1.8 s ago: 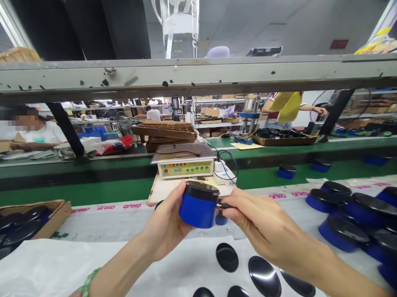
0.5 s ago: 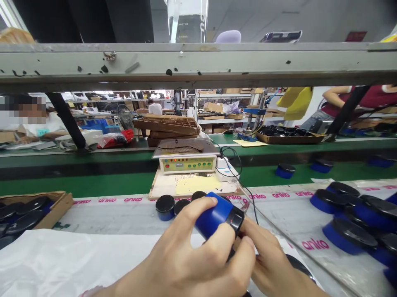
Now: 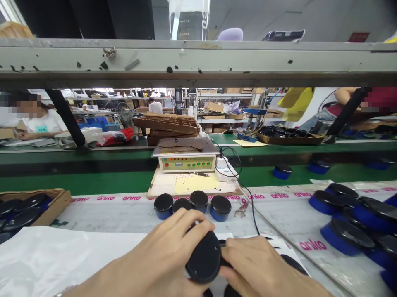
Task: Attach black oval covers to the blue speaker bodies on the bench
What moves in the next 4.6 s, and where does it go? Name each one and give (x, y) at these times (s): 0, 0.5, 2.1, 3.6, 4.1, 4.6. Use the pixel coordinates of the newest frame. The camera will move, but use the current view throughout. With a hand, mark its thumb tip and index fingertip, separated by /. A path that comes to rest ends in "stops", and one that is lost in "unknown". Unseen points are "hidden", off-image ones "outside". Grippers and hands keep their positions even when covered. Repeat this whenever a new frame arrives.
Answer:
blue speaker with black top: (203, 256) hidden (156, 207) stops
blue speaker with black top: (282, 172) (282, 172) (193, 219) (210, 228) (213, 260) (214, 227)
black test cable with plug: (223, 244) (299, 156) (226, 217) hidden hidden (303, 217)
right hand: (227, 267)/(229, 276) (285, 159)/(292, 160) (242, 234)/(226, 229) (222, 244)/(210, 256) unknown

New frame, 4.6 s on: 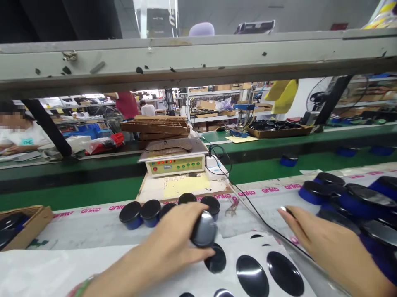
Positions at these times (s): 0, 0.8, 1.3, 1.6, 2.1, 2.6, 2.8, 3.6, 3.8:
blue speaker with black top: (202, 229) (131, 216) stops
blue speaker with black top: (288, 160) (288, 160) (288, 160) (288, 160) (288, 160) (257, 144) (210, 157) (175, 212) (176, 214)
black test cable with plug: (288, 212) hidden hidden hidden hidden (262, 141) (230, 142) (198, 211) (199, 212)
right hand: (284, 215)/(290, 222) (271, 214)/(269, 223) (276, 210)/(279, 208) (266, 208)/(269, 203) (268, 163)/(274, 159) (253, 142)/(258, 142) (210, 155)/(217, 149) (200, 212)/(213, 226) (201, 213)/(213, 229)

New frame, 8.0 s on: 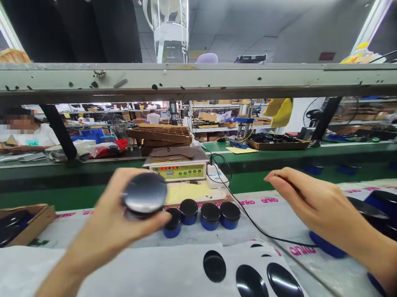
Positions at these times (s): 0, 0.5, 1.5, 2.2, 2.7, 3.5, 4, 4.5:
blue speaker with black top: (144, 196) (276, 243) (244, 228) stops
blue speaker with black top: (172, 223) (172, 223) (172, 223) (172, 223) (172, 223) (172, 223) (177, 220) (180, 219)
blue speaker with black top: (189, 211) (189, 211) (189, 211) (188, 212) (172, 220) (192, 192) (184, 201) (145, 213)
blue speaker with black top: (210, 216) (210, 216) (210, 216) (209, 209) (190, 212) (205, 223) (205, 223) hidden
blue speaker with black top: (230, 214) (230, 214) (227, 216) (219, 215) stops
black test cable with plug: (276, 177) (303, 184) hidden hidden hidden hidden hidden hidden
left hand: (158, 204)/(147, 175) (281, 262)/(263, 228) (194, 218)/(192, 201) (193, 223)/(189, 200) (173, 236)/(177, 209) (198, 228)/(186, 182) (184, 211)/(182, 175) unknown
right hand: (275, 180)/(268, 181) (300, 182)/(309, 190) (239, 224)/(226, 199) (208, 217)/(200, 203) (186, 219)/(180, 201) (197, 189)/(194, 181) (189, 203)/(184, 182) (178, 227)/(168, 213)

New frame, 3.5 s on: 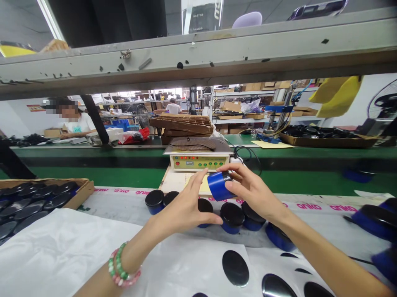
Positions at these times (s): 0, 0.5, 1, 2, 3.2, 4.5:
blue speaker with black top: (172, 200) (172, 200) (172, 200) (172, 200) hidden (221, 221)
blue speaker with black top: (155, 201) (155, 201) (155, 201) (155, 201) (173, 202) hidden
blue speaker with black top: (203, 212) (202, 211) (201, 210) (218, 207) hidden (120, 218)
blue speaker with black top: (220, 185) (210, 193) (167, 199) (110, 206) stops
blue speaker with black top: (232, 217) (232, 217) hidden hidden (231, 216) (218, 199)
blue speaker with black top: (253, 217) (253, 217) (253, 217) hidden hidden (241, 200)
left hand: (222, 223)/(210, 173) (208, 204)/(207, 166) unknown
right hand: (224, 182)/(220, 173) (214, 196)/(208, 173) (198, 218)/(188, 202) (230, 186)/(218, 182) (232, 235)/(223, 202) (227, 236)/(220, 203)

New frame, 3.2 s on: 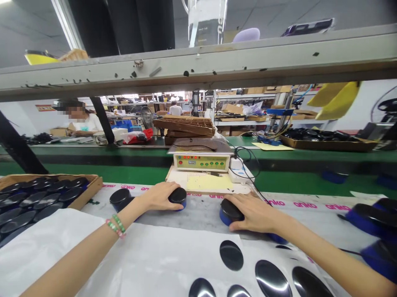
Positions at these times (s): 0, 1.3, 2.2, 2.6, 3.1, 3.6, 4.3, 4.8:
blue speaker with black top: (177, 198) hidden (201, 210) (201, 210) (201, 210) (201, 210) (201, 277) (205, 291)
blue speaker with black top: (231, 212) (220, 196) stops
glossy black oval cover: (202, 289) (202, 289) (202, 289) (202, 289) (215, 250) (228, 208) (214, 295) (209, 296)
left hand: (183, 208)/(182, 191) (219, 232)/(224, 200) (175, 276)/(179, 241) (172, 270)/(176, 238) (171, 267)/(175, 237) (197, 236)/(203, 202) outside/(199, 271) outside/(202, 284)
right hand: (231, 229)/(224, 199) (227, 230)/(221, 199) outside outside/(186, 292) (194, 295)/outside (252, 211)/(245, 211) (228, 255)/(237, 278) unknown

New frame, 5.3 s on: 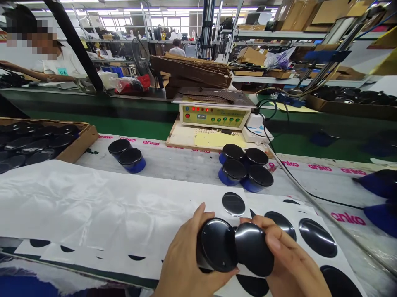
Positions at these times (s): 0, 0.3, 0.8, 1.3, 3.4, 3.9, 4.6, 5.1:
blue speaker with black top: (233, 172) (233, 172) (233, 172) (233, 172) (239, 171) (217, 169) (225, 167) (225, 167)
blue speaker with black top: (217, 245) (217, 245) (215, 245) (215, 245) (157, 115) stops
blue speaker with black top: (258, 178) (258, 178) (258, 178) (258, 178) (258, 178) (260, 180) (264, 194) (291, 192)
glossy black oval cover: (230, 249) (223, 246) (215, 243) (215, 242) (157, 111) stops
left hand: (222, 263)/(202, 205) (226, 266)/(204, 203) (223, 263)/(207, 205) (221, 261)/(207, 206) (244, 184)/(242, 153) (217, 180)/(223, 160) (277, 219)/(282, 174) (284, 246)/(279, 167)

